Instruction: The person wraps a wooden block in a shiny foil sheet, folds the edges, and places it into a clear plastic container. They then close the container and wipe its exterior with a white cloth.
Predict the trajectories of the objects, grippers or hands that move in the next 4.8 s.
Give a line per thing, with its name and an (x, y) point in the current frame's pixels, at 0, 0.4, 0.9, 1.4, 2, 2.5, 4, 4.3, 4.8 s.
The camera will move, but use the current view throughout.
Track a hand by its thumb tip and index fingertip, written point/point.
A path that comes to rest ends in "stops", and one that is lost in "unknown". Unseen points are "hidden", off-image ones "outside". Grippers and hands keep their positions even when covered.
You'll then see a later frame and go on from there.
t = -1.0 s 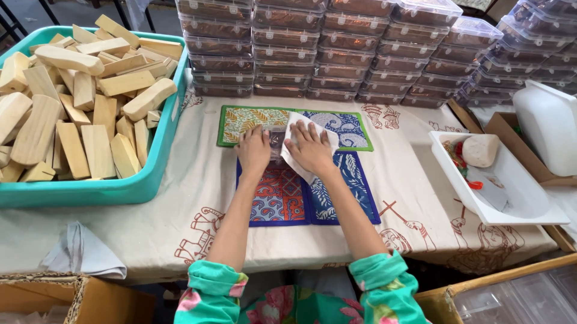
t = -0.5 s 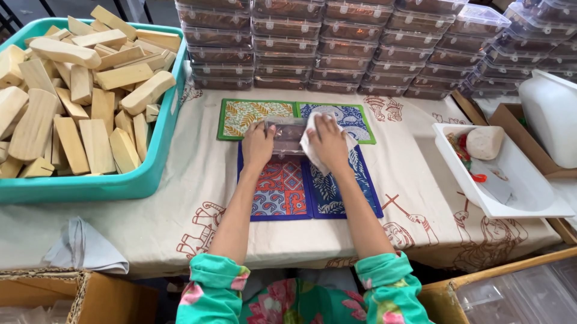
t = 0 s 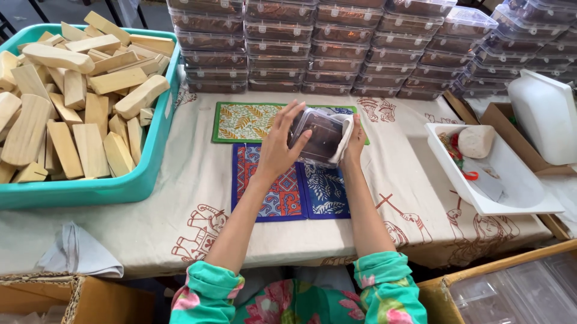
clear plastic container with foil-wrapped blocks: (319, 138) (307, 132) (296, 121) (313, 135) (303, 115) (293, 125) (314, 137) (307, 135) (302, 138)
white wiping cloth: (343, 137) (325, 130) (318, 134) (335, 143) (325, 132) (277, 126) (336, 139) (324, 142) (327, 131)
left hand: (309, 131)/(298, 102) (300, 123)/(297, 118) (296, 125)/(289, 117) (301, 135)/(292, 118) (279, 120)/(266, 112) (255, 114)/(280, 115) (327, 172)/(311, 118) (323, 180)/(317, 141) (325, 176)/(315, 137)
right hand: (358, 115)/(343, 117) (337, 119)/(339, 106) (303, 123)/(313, 100) (351, 116)/(340, 121) (337, 119)/(338, 109) (268, 151)/(267, 127) (333, 118)/(330, 102) (330, 123)/(328, 117) (335, 123)/(335, 109)

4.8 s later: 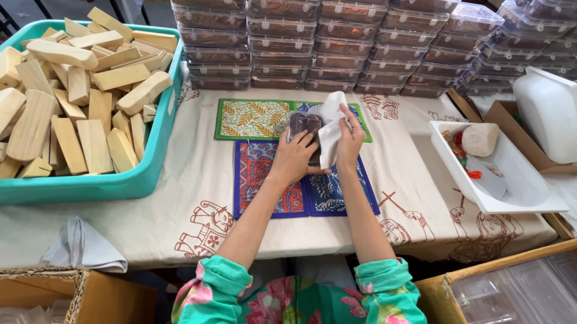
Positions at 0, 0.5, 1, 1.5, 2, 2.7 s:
clear plastic container with foil-wrapped blocks: (307, 135) (310, 132) (309, 139) (308, 139) (317, 131) (308, 110)
white wiping cloth: (331, 129) (306, 140) (181, 102) (188, 125) stops
left hand: (330, 174)/(320, 134) (310, 135)/(305, 111) (211, 118)/(214, 102) (282, 126)/(272, 129) (296, 128)/(293, 124) (281, 118)/(279, 121)
right hand: (340, 120)/(339, 106) (326, 121)/(301, 111) (337, 114)/(320, 106) (328, 127)/(344, 118) (334, 122)/(338, 114) (324, 122)/(329, 115)

